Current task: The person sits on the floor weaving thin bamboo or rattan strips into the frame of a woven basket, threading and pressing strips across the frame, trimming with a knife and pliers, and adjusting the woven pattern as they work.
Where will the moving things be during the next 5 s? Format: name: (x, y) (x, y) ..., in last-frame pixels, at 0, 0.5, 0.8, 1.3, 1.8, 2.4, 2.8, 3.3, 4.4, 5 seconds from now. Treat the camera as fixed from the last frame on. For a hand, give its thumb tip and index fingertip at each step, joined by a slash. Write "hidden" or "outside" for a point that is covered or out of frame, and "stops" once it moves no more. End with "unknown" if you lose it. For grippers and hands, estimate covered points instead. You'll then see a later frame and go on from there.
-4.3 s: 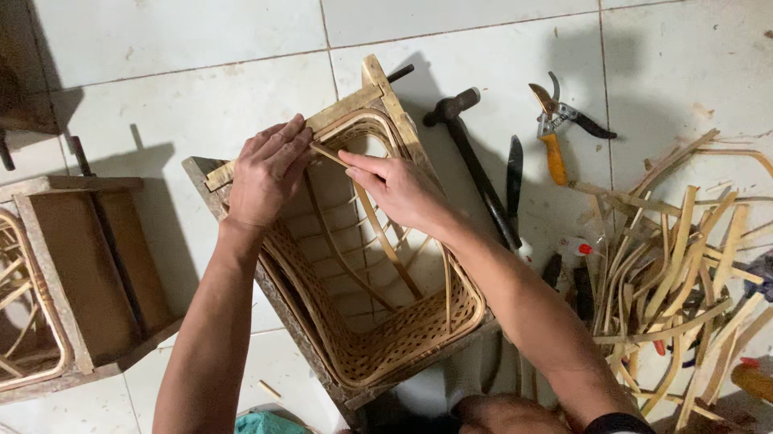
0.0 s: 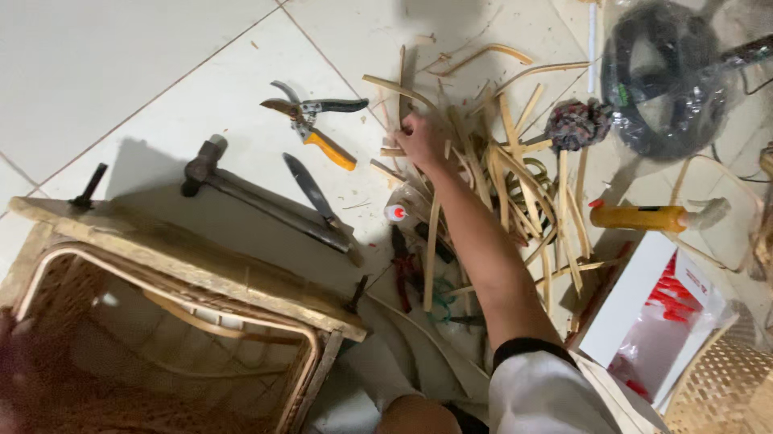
woven basket in wooden mold frame: (169, 338) (173, 340) (159, 337) (159, 341) (158, 341) (152, 341) (155, 339) (167, 335) (171, 337) (156, 342)
curved bamboo strip: (403, 108) (427, 13) (175, 199) (115, 284) (149, 268) (149, 268) (145, 270) (153, 278) (186, 284) (170, 279)
left hand: (35, 318)/(23, 303) (36, 316)/(20, 304) (39, 289)/(18, 280) (45, 288)/(24, 276) (38, 293)/(26, 280) (46, 290)/(25, 278) (48, 285)/(28, 275) (59, 283)/(26, 258) (37, 301)/(47, 258) (178, 284)/(146, 249)
right hand: (386, 126)/(396, 119) (397, 25)/(401, 3) (213, 117)/(164, 78) (116, 251)/(91, 229) (122, 253)/(96, 239) (134, 249)/(113, 233) (128, 250)/(105, 234) (130, 262)/(111, 248) (148, 284)/(125, 256) (272, 293)/(253, 238)

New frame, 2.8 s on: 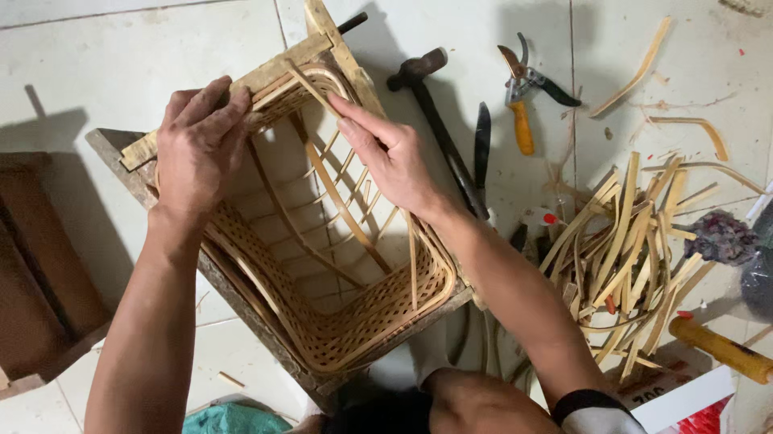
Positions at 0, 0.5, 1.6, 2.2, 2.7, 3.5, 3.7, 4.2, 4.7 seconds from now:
woven basket in wooden mold frame: (302, 217) (314, 220) (309, 222) (306, 221) (310, 222) (276, 246) (260, 257) (234, 269) (238, 273)
curved bamboo strip: (380, 163) (375, 172) (370, 190) (377, 179) (366, 176) (264, 191) stops
left hand: (252, 115)/(247, 96) (258, 118)/(255, 80) (227, 120)/(265, 90) (358, 184)/(346, 135) (357, 178)/(351, 143) (102, 234)/(106, 230) (111, 257)/(102, 267) (363, 355)/(362, 372) (202, 328)/(187, 328)
right hand: (348, 130)/(336, 102) (336, 140)/(320, 115) (320, 165)/(314, 127) (416, 240)/(436, 183) (410, 242)/(433, 194) (464, 244)/(456, 214) (466, 145)/(470, 133) (481, 184)/(497, 198) (489, 295)/(525, 259)

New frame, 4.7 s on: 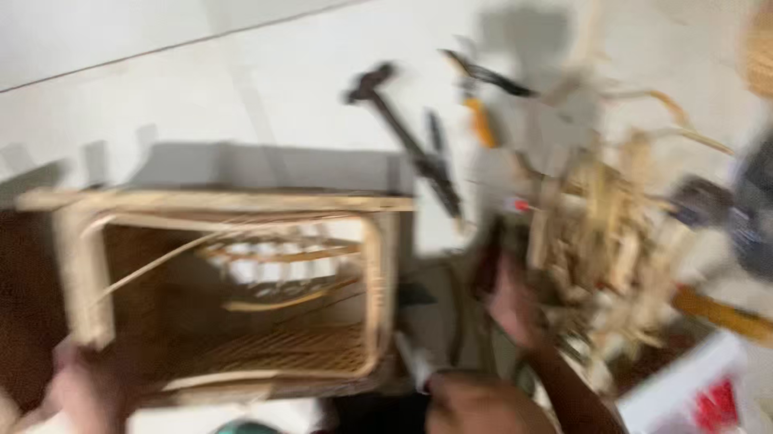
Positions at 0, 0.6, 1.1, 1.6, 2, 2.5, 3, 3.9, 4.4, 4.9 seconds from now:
woven basket in wooden mold frame: (230, 295) (259, 259) (268, 252) (260, 255) (257, 262) (235, 265) (239, 267) (214, 298) (211, 304) (230, 299)
red-handled pliers: (489, 263) (472, 235) (353, 226) outside outside outside outside (377, 204) (372, 191) (350, 193)
ball-peen hammer: (405, 139) (405, 139) (405, 139) (405, 139) (405, 139) (405, 139) (405, 139) (405, 139) (405, 139) (400, 121)
left hand: (198, 352)/(183, 353) (146, 267)/(80, 265) (139, 273)/(77, 240) (142, 256)/(109, 243) (145, 260)/(139, 260) (145, 254)/(111, 253) (146, 268)/(118, 267) (272, 228)/(218, 165) (295, 213)/(250, 168) (305, 194)/(266, 144)
right hand: (479, 289)/(508, 248) (510, 221)/(514, 228) (479, 213)/(467, 188) (266, 247)/(256, 227) (233, 251)/(243, 239) (265, 239)/(258, 229) (313, 217)/(302, 206) (428, 214)/(430, 221) (396, 199)/(408, 184) (390, 105)/(400, 101)

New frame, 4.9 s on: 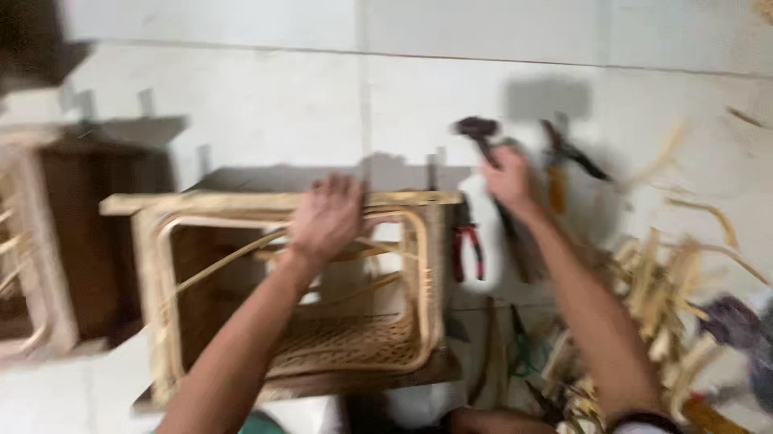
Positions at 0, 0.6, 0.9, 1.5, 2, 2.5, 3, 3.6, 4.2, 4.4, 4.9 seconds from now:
woven basket in wooden mold frame: (290, 295) (286, 297) (283, 290) (280, 294) (283, 272) (288, 271) (325, 253) (300, 271) (299, 270) (297, 273) (292, 272)
red-handled pliers: (465, 241) (465, 241) (465, 241) (465, 241) (465, 241) (479, 248) (523, 201) (417, 251) (416, 244) (421, 242) (455, 256)
ball-peen hammer: (498, 181) (440, 238) (453, 236) (490, 279) (514, 311) (504, 327) (491, 349) stops
left hand: (385, 218)/(362, 163) (387, 217)/(350, 189) (388, 218)/(346, 189) (389, 217)/(365, 180) (381, 186)/(348, 155) (395, 182)/(359, 156) (389, 161)/(382, 129) (413, 179)/(384, 131) (414, 177)/(382, 136) (414, 179)/(385, 134) (406, 190)/(387, 137)
right hand: (478, 159)/(488, 158) (441, 240)/(436, 210) (447, 231)/(444, 201) (483, 285)/(482, 256) (503, 319)/(510, 292) (470, 266)/(483, 236) (517, 201)/(516, 199) (434, 258)/(411, 255) (430, 250)/(421, 261) (437, 251)/(429, 263) (465, 263)/(446, 266)

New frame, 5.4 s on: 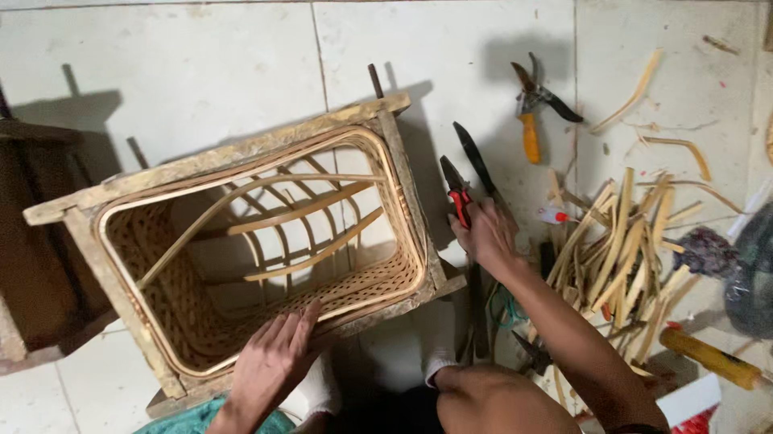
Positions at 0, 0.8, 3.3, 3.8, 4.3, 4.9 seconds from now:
woven basket in wooden mold frame: (256, 251) (289, 225) hidden (270, 227) (238, 238) (283, 227)
long pale bamboo strip: hidden hidden (541, 302) (525, 288) stops
curved bamboo strip: hidden hidden hidden (570, 233) (646, 153) (227, 213)
left hand: (296, 339)/(308, 300) (311, 321)/(315, 295) unknown
right hand: (456, 220)/(470, 211) (380, 307)/(365, 276) (493, 344)/(491, 329) (581, 237)/(586, 219) (664, 154)/(647, 154) (124, 210)/(67, 202)

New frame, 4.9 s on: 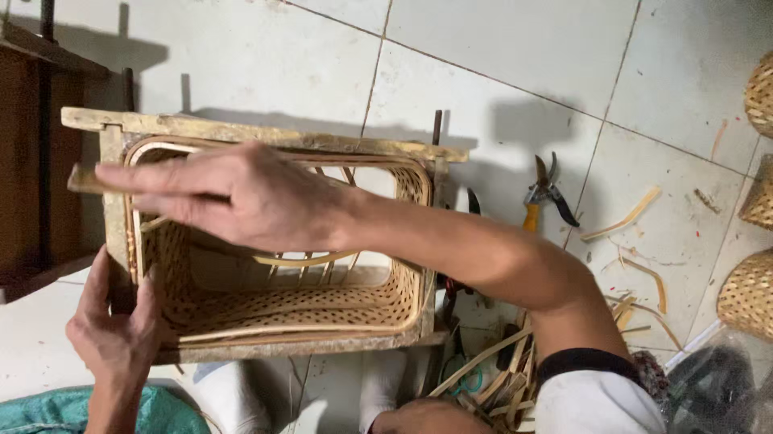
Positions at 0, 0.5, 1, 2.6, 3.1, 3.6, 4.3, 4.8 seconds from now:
woven basket in wooden mold frame: (278, 239) (274, 245) (301, 218) hidden (238, 240) (277, 230) (300, 214) (301, 215)
curved bamboo strip: (230, 211) (265, 258) (309, 245) (238, 231) stops
curved bamboo strip: hidden hidden hidden (552, 331) (685, 358) (261, 255) (276, 251) (289, 245)
left hand: (150, 271)/(110, 246) (147, 282)/(103, 256) (156, 258)/(107, 229) unknown
right hand: (153, 206)/(104, 186) (149, 240)/(107, 223) (175, 234)/(157, 222) (542, 343)/(541, 311) (738, 338)/(759, 324) (154, 267)/(115, 257) (179, 261)/(148, 248) (199, 269)/(176, 258)

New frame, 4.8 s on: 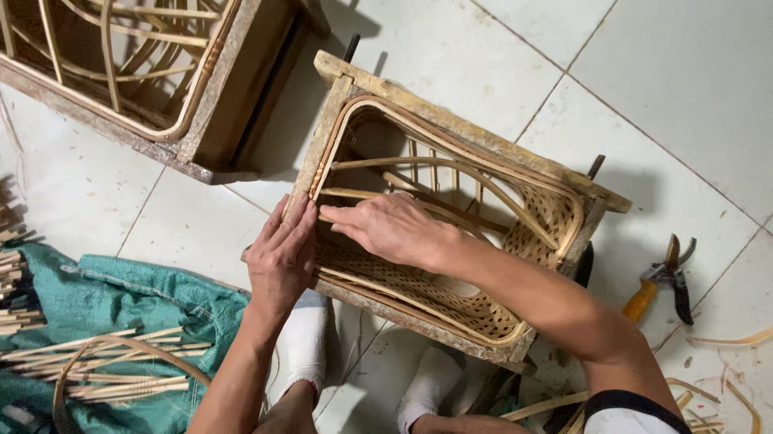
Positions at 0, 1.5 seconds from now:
woven basket in wooden mold frame: (444, 219) (378, 248)
curved bamboo strip: (417, 241) (420, 278)
left hand: (306, 232)/(313, 203) (478, 214)/(439, 172)
right hand: (340, 232)/(325, 215) (510, 277)/(546, 254)

